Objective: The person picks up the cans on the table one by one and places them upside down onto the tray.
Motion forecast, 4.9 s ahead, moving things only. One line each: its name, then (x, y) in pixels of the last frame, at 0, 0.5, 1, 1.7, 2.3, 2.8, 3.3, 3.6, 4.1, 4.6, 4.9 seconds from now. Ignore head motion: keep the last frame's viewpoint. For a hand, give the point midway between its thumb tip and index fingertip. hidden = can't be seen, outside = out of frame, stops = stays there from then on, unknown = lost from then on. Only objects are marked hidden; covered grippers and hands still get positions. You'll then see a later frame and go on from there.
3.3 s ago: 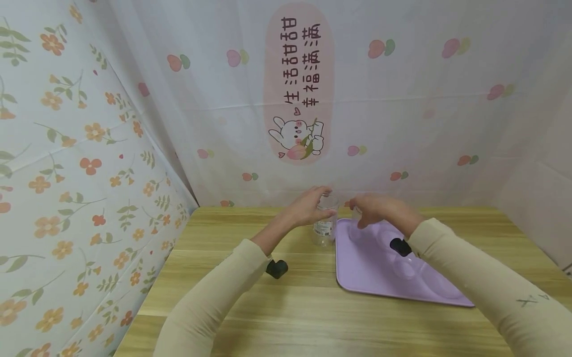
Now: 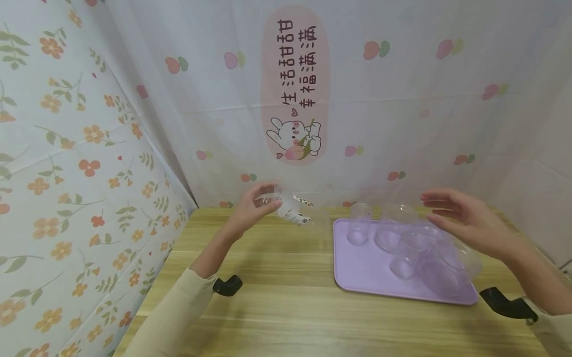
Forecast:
clear plastic can with printed label: (288, 209) (288, 204) (285, 204) (290, 204) (295, 204) (298, 204) (305, 206) (308, 207) (310, 208) stops
left hand: (281, 194) (267, 193) (262, 196) (265, 196) (270, 197) (274, 198) (281, 200) (283, 200) (285, 201) stops
right hand: (431, 209) (433, 208) (435, 205) (426, 203) (414, 204) (400, 204) (393, 205) (389, 206) (383, 206) (375, 205) (370, 206)

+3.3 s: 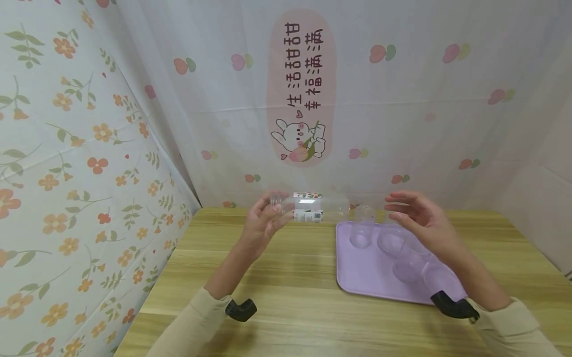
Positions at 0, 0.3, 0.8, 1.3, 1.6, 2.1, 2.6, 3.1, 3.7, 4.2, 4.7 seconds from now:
clear plastic can with printed label: (309, 207) (312, 208) (314, 209) (315, 209) (318, 210) (324, 210) (331, 213) (330, 214) (331, 215) (332, 216) (340, 213)
left hand: (285, 200) (287, 201) (289, 202) (289, 202) (293, 203) (298, 204) (305, 205) (303, 206) (303, 206) (303, 207) (297, 206)
right hand: (397, 208) (393, 208) (387, 208) (379, 208) (374, 208) (367, 208) (359, 212) (355, 216) (356, 217) (356, 218) (366, 215)

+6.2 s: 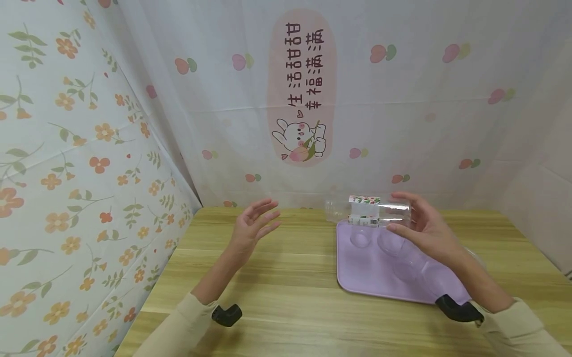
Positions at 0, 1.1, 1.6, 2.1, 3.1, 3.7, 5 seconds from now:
clear plastic can with printed label: (367, 211) (374, 215) (375, 217) (375, 221) (379, 226) (374, 233) (374, 250)
left hand: (274, 208) (263, 210) (260, 211) (259, 216) (256, 217) (254, 221) (247, 227)
right hand: (395, 213) (402, 212) (402, 214) (400, 218) (397, 221) (388, 226) (379, 236)

